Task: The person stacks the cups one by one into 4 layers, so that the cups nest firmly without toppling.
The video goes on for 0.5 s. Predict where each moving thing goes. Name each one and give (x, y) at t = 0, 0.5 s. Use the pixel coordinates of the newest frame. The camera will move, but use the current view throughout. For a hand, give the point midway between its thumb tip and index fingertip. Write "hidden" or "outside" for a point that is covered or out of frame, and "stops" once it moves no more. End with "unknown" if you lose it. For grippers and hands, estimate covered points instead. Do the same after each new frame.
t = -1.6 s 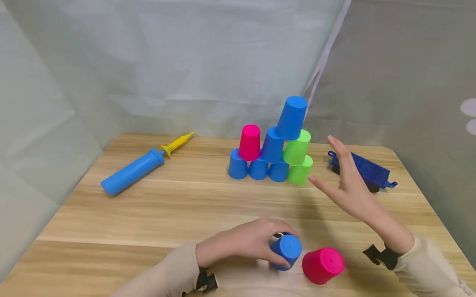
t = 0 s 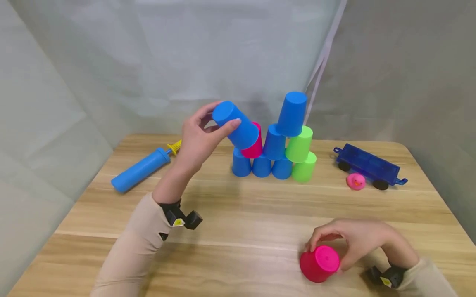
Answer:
blue plastic cup: (236, 125) (252, 103)
left hand: (221, 110) (238, 91)

